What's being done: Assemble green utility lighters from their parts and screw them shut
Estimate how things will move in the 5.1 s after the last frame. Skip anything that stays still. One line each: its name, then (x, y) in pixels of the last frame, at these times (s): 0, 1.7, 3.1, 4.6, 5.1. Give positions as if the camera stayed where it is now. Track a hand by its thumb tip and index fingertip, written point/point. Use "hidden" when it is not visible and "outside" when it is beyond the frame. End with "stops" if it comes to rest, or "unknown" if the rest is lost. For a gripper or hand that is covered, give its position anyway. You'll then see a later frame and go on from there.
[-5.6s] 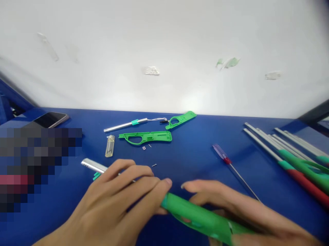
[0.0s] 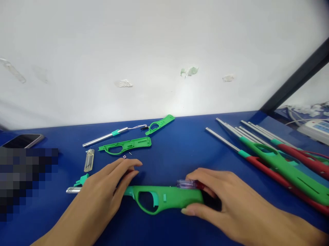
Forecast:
assembled green utility lighter: (144, 196) (147, 209) (145, 211) (149, 208) (147, 209)
purple-handled screwdriver: (198, 185) (226, 196) (204, 201) (195, 195) hidden
left hand: (139, 172)/(141, 165) (145, 206)/(158, 192) (133, 202)/(155, 205) (132, 202)/(154, 200) (127, 200)/(150, 197)
right hand: (187, 205)/(188, 183) (241, 208)/(217, 217) (216, 196)/(201, 218) (193, 181)/(202, 191) unknown

